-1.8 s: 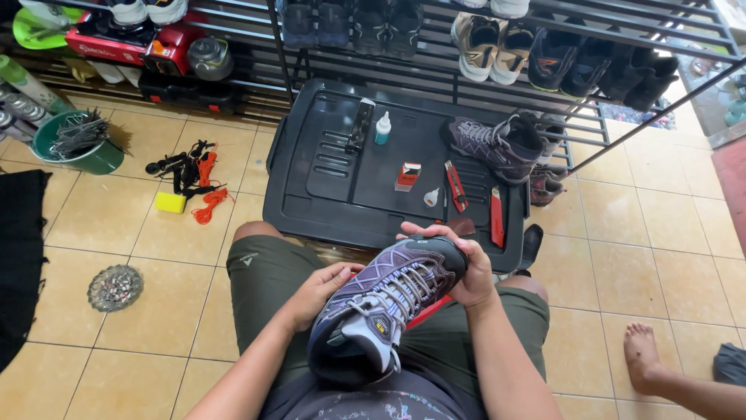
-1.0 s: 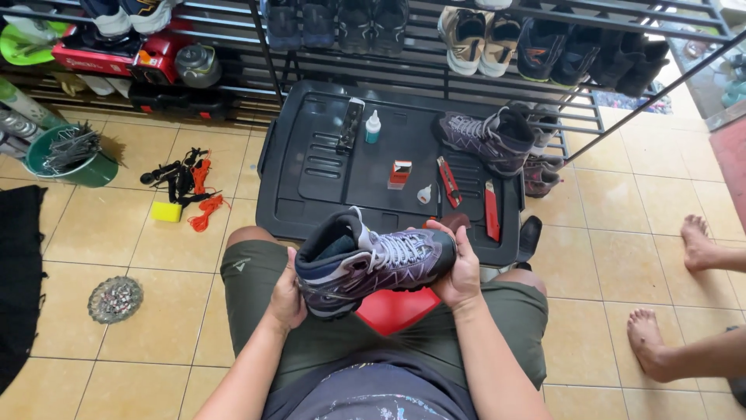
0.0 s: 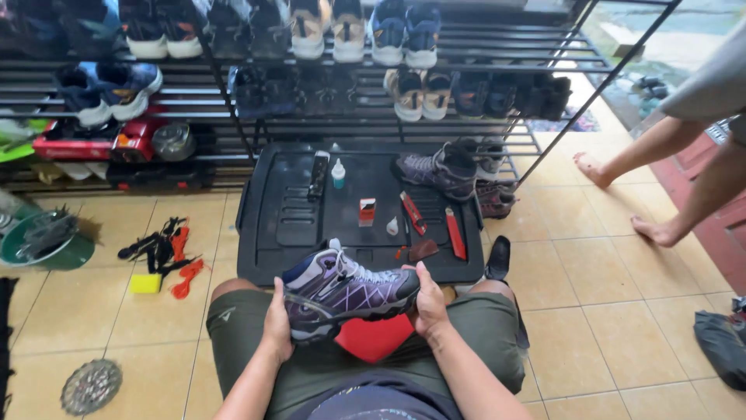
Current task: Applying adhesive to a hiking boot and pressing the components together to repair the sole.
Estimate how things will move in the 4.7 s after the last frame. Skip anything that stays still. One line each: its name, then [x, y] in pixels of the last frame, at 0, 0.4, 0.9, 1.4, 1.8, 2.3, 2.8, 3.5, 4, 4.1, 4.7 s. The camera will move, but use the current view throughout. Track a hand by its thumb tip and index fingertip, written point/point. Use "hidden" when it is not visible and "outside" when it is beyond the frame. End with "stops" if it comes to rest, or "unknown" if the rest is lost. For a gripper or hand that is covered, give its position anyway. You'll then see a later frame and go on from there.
purple hiking boot: [346, 296] [392, 308] [348, 312] [368, 299] [358, 310] [365, 315] [367, 314] [353, 313] [354, 319] stops
left hand: [279, 274]/[308, 280] [339, 305]/[356, 326] unknown
right hand: [422, 260]/[404, 264] [452, 252]/[440, 260] [398, 237]/[382, 247] [389, 229]/[377, 231] [358, 244]/[347, 246] [372, 242]/[361, 243] [365, 243]/[352, 245] [343, 241]/[337, 247] [352, 247]/[340, 250] stops

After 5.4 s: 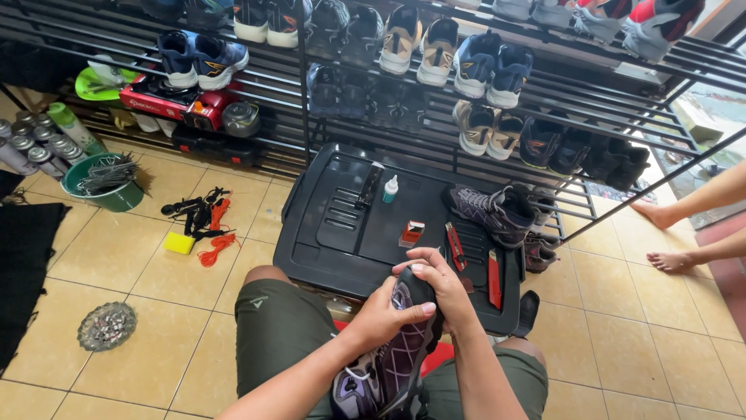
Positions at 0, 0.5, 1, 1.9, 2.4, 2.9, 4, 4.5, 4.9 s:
left hand: [432, 306]/[420, 281] [440, 311]/[417, 283] [443, 319]/[408, 274] [448, 315]/[424, 270] [438, 310]/[412, 271] [444, 311]/[419, 270] [392, 257]/[387, 251] [399, 261]/[396, 256] [408, 191]/[421, 239]
right hand: [414, 269]/[407, 265] [421, 271]/[410, 263] [423, 276]/[408, 267] [426, 273]/[416, 264] [418, 272]/[408, 264] [425, 272]/[414, 265] [427, 298]/[419, 297] [460, 315]/[409, 283] [430, 339]/[412, 283]

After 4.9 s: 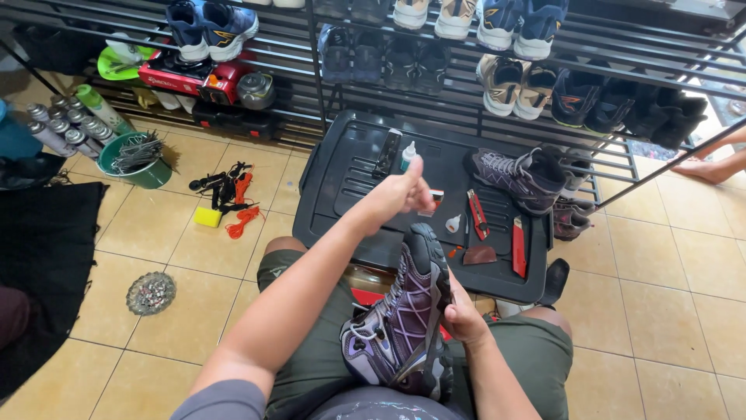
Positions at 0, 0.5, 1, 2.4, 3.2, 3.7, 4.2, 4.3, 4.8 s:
purple hiking boot: [404, 320] [406, 328] [406, 326] [407, 332] [402, 325] [378, 313] stops
left hand: [421, 157]/[437, 208] [453, 195]/[448, 260] [442, 188]/[444, 259] [446, 188]/[446, 263] [434, 184]/[435, 253] [353, 187]/[366, 236] [326, 213]/[342, 243] [327, 213]/[339, 240] [328, 213]/[337, 239]
right hand: [445, 309]/[428, 253] [449, 315]/[430, 256] [476, 264]/[432, 253] [437, 268]/[419, 275] [435, 270]/[416, 274] [433, 298]/[397, 280] [409, 318]/[390, 298] stops

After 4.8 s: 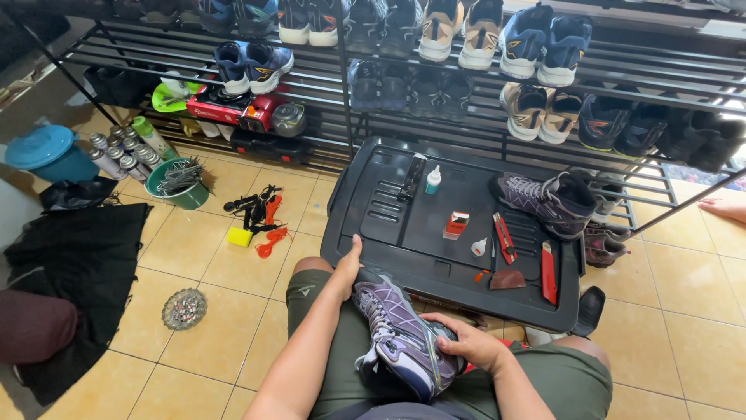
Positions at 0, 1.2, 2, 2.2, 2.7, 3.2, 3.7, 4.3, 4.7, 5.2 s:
purple hiking boot: [399, 335] [399, 338] [407, 319] [410, 306] [419, 292] [427, 297] [424, 296] [425, 302] [436, 298] [434, 297]
left hand: [355, 234]/[363, 259] [358, 234]/[361, 256] [338, 235]/[356, 261] [330, 237]/[350, 259] [347, 238]/[375, 271] [351, 245]/[379, 279] [345, 245]/[391, 275] [383, 253]/[391, 276] [357, 243]/[400, 276] [378, 251]/[400, 280]
right hand: [434, 339]/[417, 319] [434, 342]/[417, 321] [462, 344]/[447, 293] [462, 328]/[467, 273] [482, 302]/[475, 276] [489, 310]/[478, 277] [481, 312]/[471, 280] [467, 334]/[460, 284] [465, 325]/[468, 288] [477, 310]/[469, 294]

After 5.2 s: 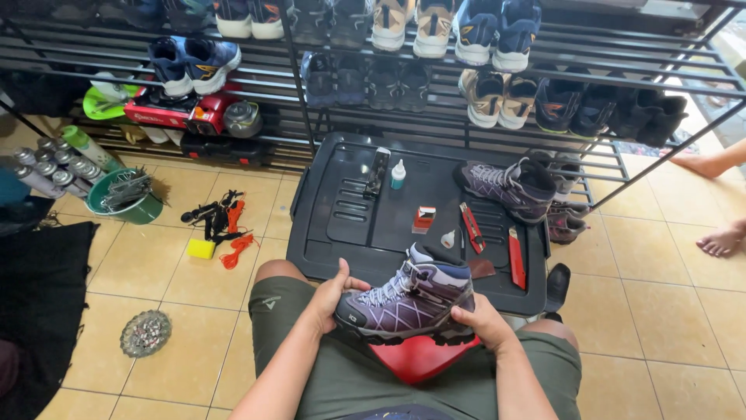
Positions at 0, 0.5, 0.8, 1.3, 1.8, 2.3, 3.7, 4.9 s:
left hand: [344, 258]/[370, 286] [362, 261]/[376, 299] [378, 286]/[380, 297] [371, 287]/[380, 298] [366, 280]/[370, 293] [366, 278]/[370, 294] [350, 258]/[373, 301] [352, 258]/[375, 303]

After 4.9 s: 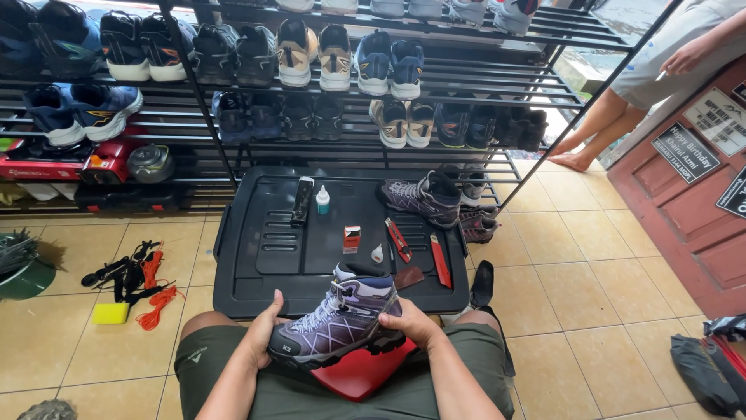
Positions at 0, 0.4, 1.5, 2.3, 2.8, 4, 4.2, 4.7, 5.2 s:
purple hiking boot: [340, 320] [341, 319] [345, 319] [345, 314] [338, 321] [331, 318] [330, 318] [326, 322] [325, 323]
left hand: [279, 289]/[310, 330] [280, 290]/[308, 327] [265, 294]/[308, 326] [234, 296]/[304, 310] [224, 298]/[292, 303] [260, 297]/[273, 295] [261, 298]/[273, 296] [258, 300]/[270, 289] [255, 302]/[268, 286]
right hand: [378, 317]/[368, 299] [374, 316]/[372, 302] [371, 309]/[375, 312] [378, 314]/[376, 303] [373, 351]/[369, 312] [361, 354]/[364, 296] [361, 354]/[364, 296] [363, 348]/[362, 299] [367, 341]/[363, 299]

